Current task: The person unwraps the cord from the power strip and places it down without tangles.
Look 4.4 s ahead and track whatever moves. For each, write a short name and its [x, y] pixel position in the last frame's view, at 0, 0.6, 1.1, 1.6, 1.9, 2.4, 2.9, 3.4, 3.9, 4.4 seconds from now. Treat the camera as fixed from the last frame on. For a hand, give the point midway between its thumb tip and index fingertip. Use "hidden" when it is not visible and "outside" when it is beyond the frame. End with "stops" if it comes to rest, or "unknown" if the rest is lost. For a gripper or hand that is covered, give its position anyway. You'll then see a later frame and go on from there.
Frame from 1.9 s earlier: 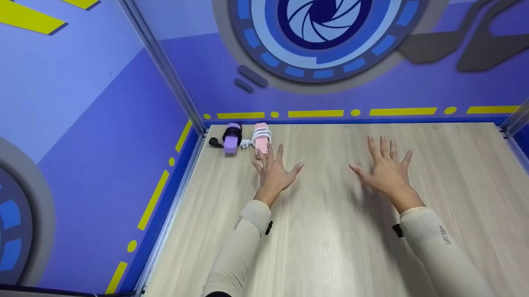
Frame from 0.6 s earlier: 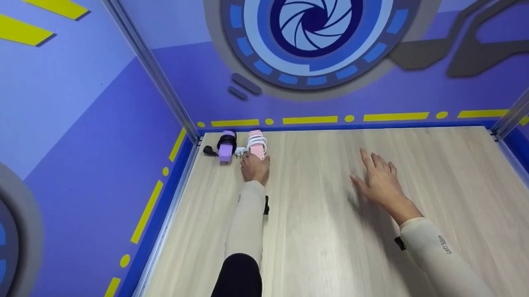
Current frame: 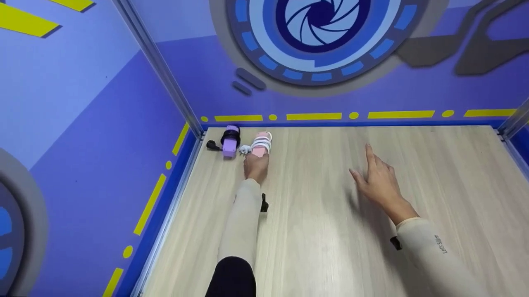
pink power strip with white cord: [261, 145] [269, 145] [302, 152] [312, 154] [315, 158] [315, 158] [315, 161] [315, 165] [310, 163] [298, 158]
left hand: [264, 158] [273, 155] [300, 164] [311, 165] [313, 169] [313, 169] [312, 172] [311, 175] [308, 173] [298, 169]
right hand: [362, 160] [365, 160] [346, 168] [331, 174] [330, 175] [332, 177] [335, 170] [344, 160] [358, 163] [369, 182]

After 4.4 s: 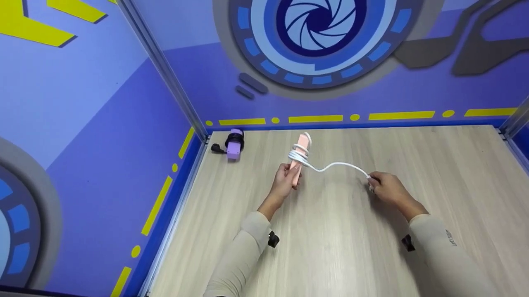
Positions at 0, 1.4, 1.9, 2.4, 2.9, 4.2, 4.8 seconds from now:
right hand: [370, 182] [367, 186] [367, 185] [367, 185] [361, 175] [322, 173] [326, 166]

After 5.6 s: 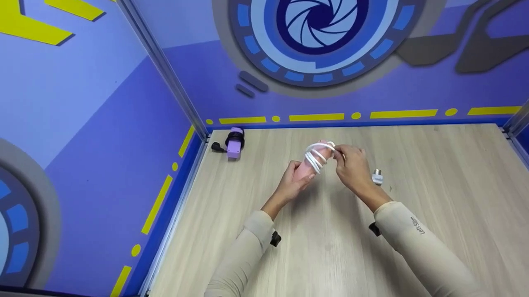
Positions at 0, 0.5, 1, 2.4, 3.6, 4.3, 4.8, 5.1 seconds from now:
pink power strip with white cord: [312, 163] [314, 164] [315, 163] [292, 154] [296, 156] [300, 155] stops
left hand: [312, 173] [313, 174] [313, 175] [293, 166] [295, 167] [299, 167] stops
right hand: [337, 154] [339, 152] [348, 148] [358, 173] [351, 169] [327, 168] stops

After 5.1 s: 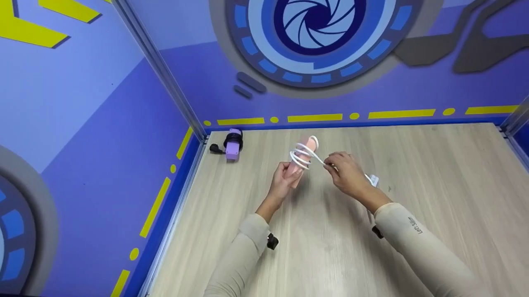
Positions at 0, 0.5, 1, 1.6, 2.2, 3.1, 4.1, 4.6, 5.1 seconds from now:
right hand: [328, 168] [329, 165] [335, 163] [351, 173] [363, 178] [352, 169] [317, 178] [318, 177] [319, 174]

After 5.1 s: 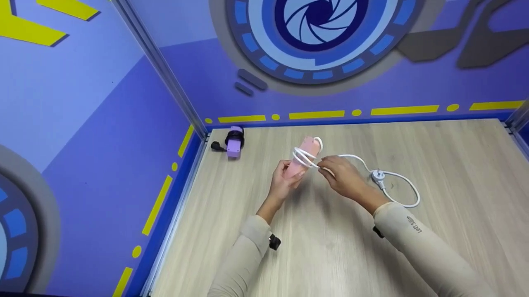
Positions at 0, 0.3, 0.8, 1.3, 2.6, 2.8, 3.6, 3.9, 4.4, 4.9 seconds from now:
right hand: [321, 171] [321, 168] [324, 161] [328, 155] [356, 174] [362, 176] [360, 176] [358, 171] [342, 168] [321, 173]

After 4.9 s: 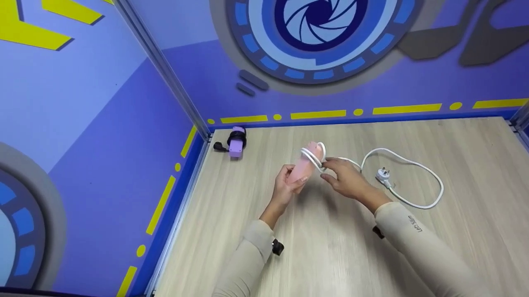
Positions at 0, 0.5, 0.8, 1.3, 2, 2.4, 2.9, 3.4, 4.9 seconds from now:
pink power strip with white cord: [305, 163] [304, 164] [303, 163] [303, 164] [302, 165] [300, 164] [296, 162] [290, 161] [299, 162]
left hand: [305, 176] [304, 176] [304, 176] [304, 176] [302, 178] [301, 177] [297, 175] [292, 173] [300, 175]
right hand: [323, 173] [325, 175] [323, 173] [323, 170] [331, 165] [337, 164] [348, 172] [359, 179] [342, 171]

